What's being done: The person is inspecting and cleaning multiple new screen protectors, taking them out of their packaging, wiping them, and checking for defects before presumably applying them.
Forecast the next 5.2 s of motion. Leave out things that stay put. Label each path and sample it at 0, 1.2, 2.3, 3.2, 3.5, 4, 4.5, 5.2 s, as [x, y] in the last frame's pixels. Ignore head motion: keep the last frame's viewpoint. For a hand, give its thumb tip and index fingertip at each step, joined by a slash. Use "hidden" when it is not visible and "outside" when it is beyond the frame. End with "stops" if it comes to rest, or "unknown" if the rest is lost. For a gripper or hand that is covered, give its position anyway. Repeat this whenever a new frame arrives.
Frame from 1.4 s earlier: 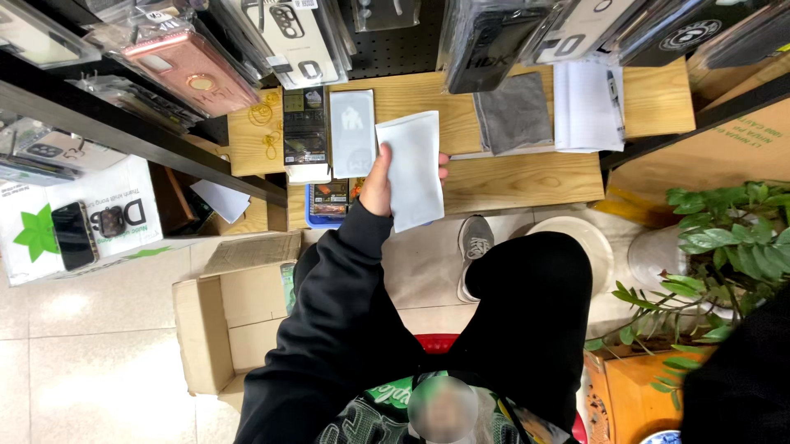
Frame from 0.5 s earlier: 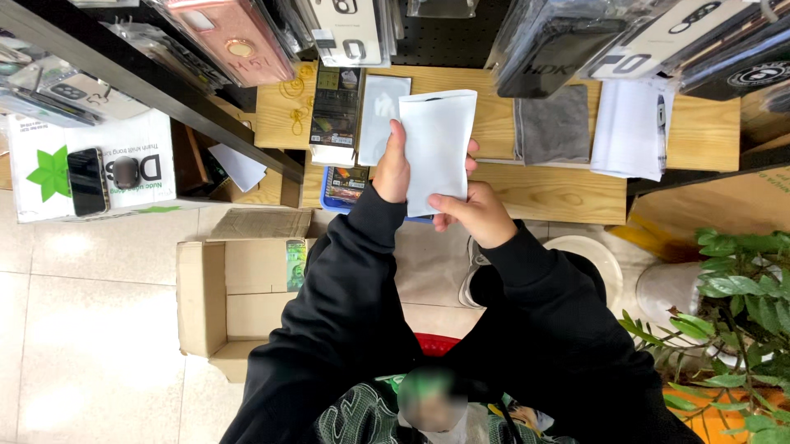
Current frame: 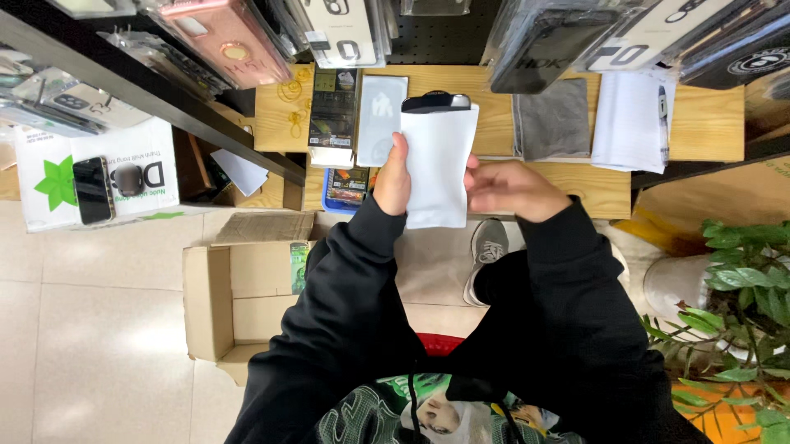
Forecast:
white protective sleeve: [438, 168] [476, 211] [483, 231] [449, 195] [444, 195] [416, 169] [394, 161] [423, 173]
black gorilla-print screen protector: [437, 104] [498, 165] [549, 157] [439, 181] [446, 189] [420, 167] [402, 160] [420, 170]
left hand: [404, 123]/[468, 146] [473, 170]/[504, 189] [472, 242]/[516, 231] [411, 144]/[470, 154] [419, 155]/[468, 159] [391, 135]/[441, 130] [364, 132]/[427, 123] [385, 138]/[443, 133]
right hand: [462, 205]/[451, 191] [509, 161]/[507, 161] [630, 109]/[579, 84] [511, 134]/[503, 126] [487, 188]/[481, 131] [427, 239]/[406, 186] [412, 260]/[387, 219] [463, 211]/[462, 144]

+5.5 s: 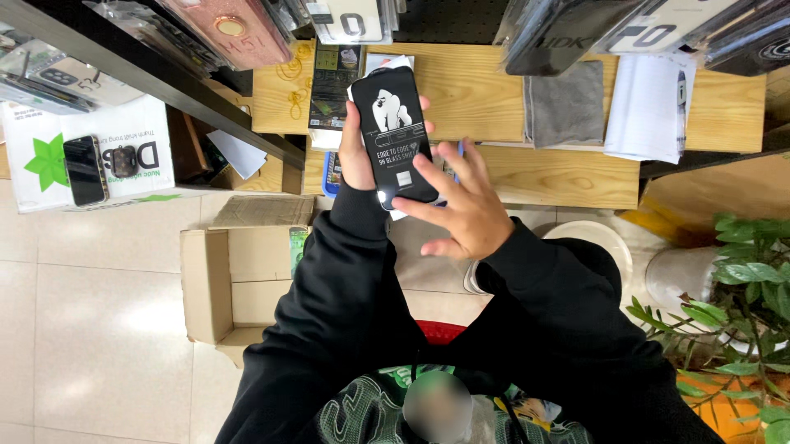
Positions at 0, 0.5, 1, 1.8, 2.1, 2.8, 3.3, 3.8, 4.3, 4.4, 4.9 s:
white protective sleeve: [390, 138] [453, 180] [423, 151] [455, 185] [452, 186] [448, 180] [437, 165] [396, 143] [421, 159] [435, 166] [449, 184]
black gorilla-print screen protector: [394, 138] [456, 182] [419, 149] [457, 189] [456, 186] [452, 182] [438, 165] [398, 141] [418, 155] [430, 162] [453, 184]
left hand: [347, 97]/[420, 92] [419, 142]/[456, 142] [385, 110]/[425, 80] [445, 144]/[481, 144] [441, 148]/[481, 143] [434, 151]/[470, 140] [402, 133]/[443, 93] [354, 108]/[395, 73] [370, 107]/[428, 90] [386, 117]/[444, 107] [427, 145]/[467, 140]
right hand: [425, 258]/[394, 206] [473, 198]/[455, 137] [426, 262]/[398, 207] [460, 206]/[450, 141] [473, 191]/[471, 126] [470, 185]/[478, 120] [463, 198]/[469, 129] [405, 258]/[383, 208] [446, 221]/[424, 167] [455, 211]/[433, 154] [477, 181]/[487, 109]

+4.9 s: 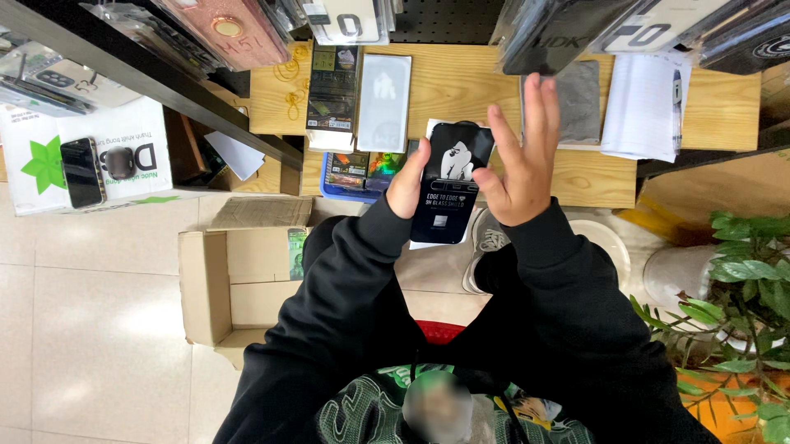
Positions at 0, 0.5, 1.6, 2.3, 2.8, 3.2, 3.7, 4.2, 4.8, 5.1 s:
white protective sleeve: [447, 183] [450, 184] [456, 184] [413, 149] [396, 150] [400, 152] [410, 159] [404, 162] [406, 158] [392, 158]
black gorilla-print screen protector: [451, 183] [453, 183] [432, 180] [398, 141] [388, 141] [399, 145] [402, 142] [392, 139] [401, 142] [403, 146]
left hand: [425, 145]/[464, 139] [434, 142]/[467, 136] [413, 126]/[445, 127] [362, 103]/[395, 93] [345, 110]/[365, 72] [351, 115]/[369, 85] [351, 112]/[371, 89] [343, 111]/[366, 86] [350, 109]/[371, 83] [364, 105]/[377, 80]
right hand: [474, 179]/[484, 107] [464, 183]/[469, 118] [464, 232]/[455, 158] [454, 260]/[431, 200] [449, 247]/[429, 199] [423, 253]/[403, 202] [437, 241]/[417, 189] [457, 226]/[442, 170] [443, 245]/[424, 193] [438, 248]/[413, 201]

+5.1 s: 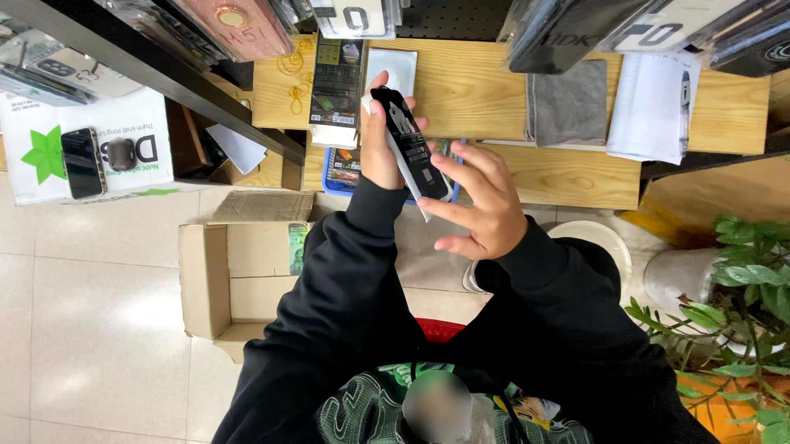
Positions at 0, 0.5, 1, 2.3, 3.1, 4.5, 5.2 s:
white protective sleeve: [397, 157] [444, 181] [439, 174] [469, 159] [453, 168] [446, 179] [446, 179]
black gorilla-print screen protector: [409, 144] [456, 180] [447, 180] [483, 168] [493, 178] [504, 176] [505, 177]
left hand: [371, 103]/[383, 77] [436, 131]/[453, 97] [460, 139]/[447, 92] [502, 201]/[474, 100] [478, 170]/[460, 99] [474, 162]/[466, 112] [466, 158]/[474, 117]
right hand: [443, 249]/[419, 201] [466, 201]/[446, 150] [456, 208]/[465, 128] [532, 147]/[502, 120] [521, 161]/[491, 110] [560, 124]/[494, 106] [562, 133]/[498, 110]

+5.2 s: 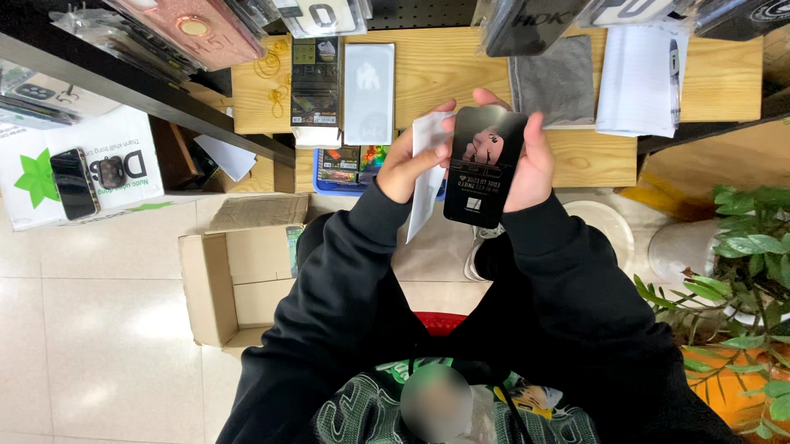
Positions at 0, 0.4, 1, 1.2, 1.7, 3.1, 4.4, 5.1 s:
white protective sleeve: [427, 173] [428, 173] [428, 174] [428, 173] [428, 173] [429, 173] [416, 155] [419, 156]
left hand: [445, 150]/[451, 106] [445, 147]/[450, 106] [450, 144]/[453, 113] [455, 144]/[456, 115] [454, 146]/[455, 119] [459, 145]/[460, 120] [424, 127]/[426, 100] [420, 125]/[430, 104]
right hand: [537, 117]/[471, 98] [531, 119]/[473, 95] [534, 107]/[477, 88] [532, 106]/[477, 88] [533, 109]/[474, 93] [533, 110]/[470, 95] [532, 113]/[478, 88] [534, 105]/[485, 86]

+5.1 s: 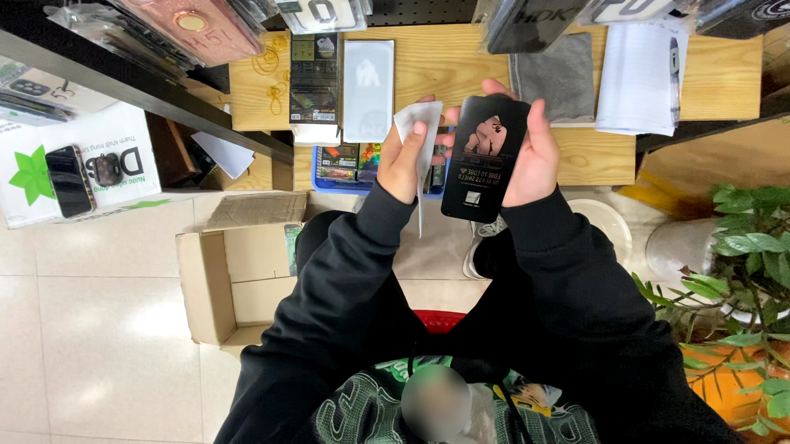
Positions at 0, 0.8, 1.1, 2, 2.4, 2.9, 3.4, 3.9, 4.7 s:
white protective sleeve: [420, 155] [424, 160] [424, 153] [446, 145] [443, 161] [438, 165] [433, 166] [423, 163] [430, 159]
black gorilla-print screen protector: [484, 158] [481, 157] [473, 155] [458, 148] [458, 135] [429, 164] [428, 165] [422, 162] [429, 158]
left hand: [420, 124]/[431, 103] [428, 127]/[437, 106] [430, 126]/[434, 99] [478, 166]/[446, 117] [458, 149]/[465, 115] [376, 126]/[468, 141] [382, 133]/[460, 136] [379, 134]/[453, 126] [388, 131]/[456, 124]
right hand: [536, 104]/[487, 85] [531, 100]/[481, 86] [521, 110]/[484, 88] [459, 134]/[468, 95] [471, 132]/[486, 87] [515, 107]/[478, 108] [534, 91]/[535, 87] [568, 78]/[584, 57] [521, 67]/[517, 76]

